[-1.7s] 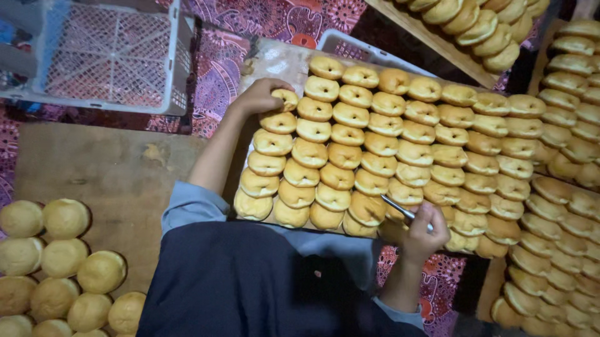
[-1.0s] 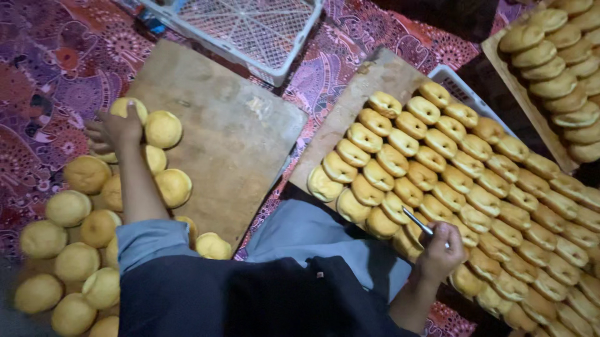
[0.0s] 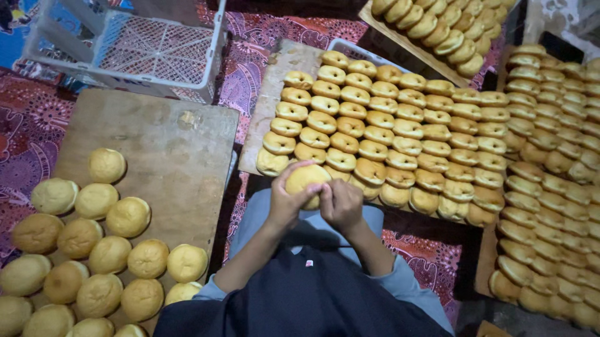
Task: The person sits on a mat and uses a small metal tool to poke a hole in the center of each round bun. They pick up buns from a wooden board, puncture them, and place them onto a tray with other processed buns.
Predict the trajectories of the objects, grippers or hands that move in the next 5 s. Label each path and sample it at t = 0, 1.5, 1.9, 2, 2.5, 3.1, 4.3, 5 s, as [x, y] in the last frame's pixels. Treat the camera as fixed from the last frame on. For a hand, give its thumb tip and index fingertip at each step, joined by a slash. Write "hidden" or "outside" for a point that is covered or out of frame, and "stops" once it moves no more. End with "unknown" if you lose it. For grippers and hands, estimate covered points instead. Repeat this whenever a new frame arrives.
small metal tool: hidden [377, 107] [404, 133] [395, 133] [306, 169] [301, 183] hidden [368, 148]
round golden bun: [307, 183] [314, 69] [303, 55] [300, 59] stops
round golden bun: [106, 166] [106, 166] [106, 166] [106, 166] [94, 152] [271, 180] [281, 182] [327, 132]
left hand: [315, 184]/[307, 161] [315, 90]/[318, 59] [295, 57]/[304, 42] [271, 48]/[269, 32] [92, 145]/[62, 150] [268, 176]/[270, 156] [272, 169]/[275, 163] [326, 142]/[334, 114]
right hand: [325, 184]/[328, 188] [393, 97]/[387, 102] [420, 122]/[411, 128] [408, 126]/[403, 130] [314, 167]/[309, 165] [310, 184]/[313, 184] [289, 168]/[291, 177] [384, 140]/[381, 141]

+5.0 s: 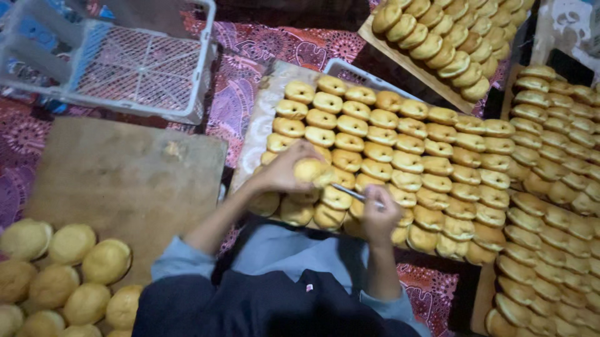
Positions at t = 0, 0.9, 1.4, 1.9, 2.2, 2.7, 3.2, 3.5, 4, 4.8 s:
small metal tool: [354, 195] [387, 191] [280, 243] [216, 275] [186, 286] [202, 280] hidden hidden hidden [251, 233]
round golden bun: [313, 173] [287, 73] stops
round golden bun: [150, 306] [150, 306] [150, 306] [162, 283] [151, 290] [154, 301] [177, 304] [184, 289] [194, 284] [145, 269]
left hand: [312, 187]/[320, 157] [197, 155]/[191, 139] [137, 317]/[115, 322] [171, 275]/[140, 276] [143, 283]/[141, 266] [171, 281]/[163, 262] [188, 273]/[186, 255] [189, 263]/[190, 247] [193, 254]/[198, 240] [174, 270]/[173, 237]
right hand: [370, 188]/[368, 187] [403, 187]/[395, 188] [287, 246]/[280, 238] [223, 276]/[219, 270] [199, 287]/[195, 282] [200, 267]/[205, 274] [205, 266]/[212, 271] [206, 255]/[212, 259] [208, 250]/[218, 255] [256, 217]/[259, 225]

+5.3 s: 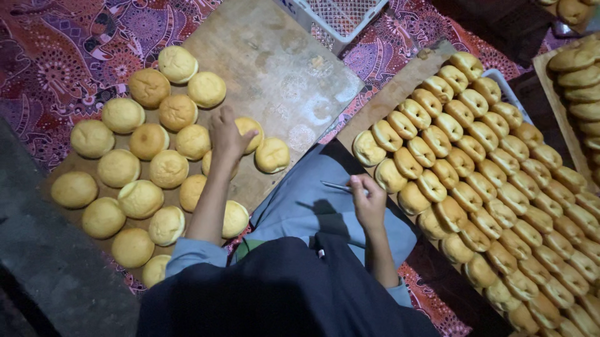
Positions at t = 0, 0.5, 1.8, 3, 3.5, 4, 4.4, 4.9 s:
small metal tool: [341, 187] [322, 177] [332, 211] hidden [359, 169] [290, 143] [291, 135] [315, 168]
round golden bun: [245, 134] [261, 149] [295, 193] [289, 177] [258, 136] [253, 131] stops
round golden bun: [206, 89] [206, 89] [206, 89] [206, 89] [206, 89] [206, 89] [197, 88] [277, 135]
left hand: [253, 132]/[226, 110] [252, 140]/[245, 125] [288, 178]/[302, 169] [298, 202]/[288, 156] [261, 157]/[261, 135] [246, 139]/[238, 107] [208, 96]/[178, 80] [263, 147]/[264, 120]
right hand: [354, 178]/[350, 185] [328, 183]/[330, 178] [339, 214]/[349, 211] [303, 176]/[309, 170] [364, 172]/[368, 168] [262, 174]/[285, 148] [287, 155]/[293, 144] [327, 167]/[328, 168]

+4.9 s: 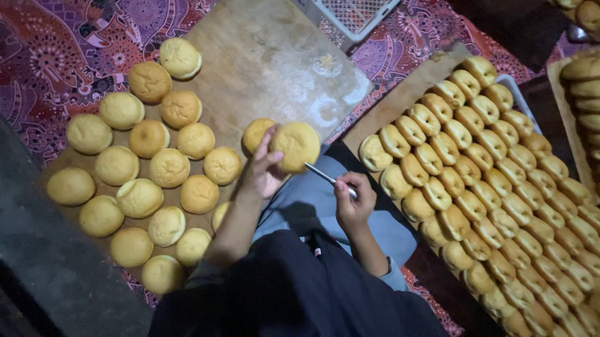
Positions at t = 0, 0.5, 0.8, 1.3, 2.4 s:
small metal tool: [329, 180] [356, 204] [372, 194] [355, 203] hidden
round golden bun: [294, 147] [334, 170] [331, 174] [326, 178] [331, 184]
left hand: [278, 156]/[278, 126] [319, 166]/[319, 144] [319, 174]/[317, 148] [321, 173]/[316, 149] [333, 171]/[333, 158]
right hand: [342, 180]/[342, 181] [377, 201]/[373, 206] [379, 202]/[380, 198] [372, 207]/[369, 211] [352, 170]/[348, 176]

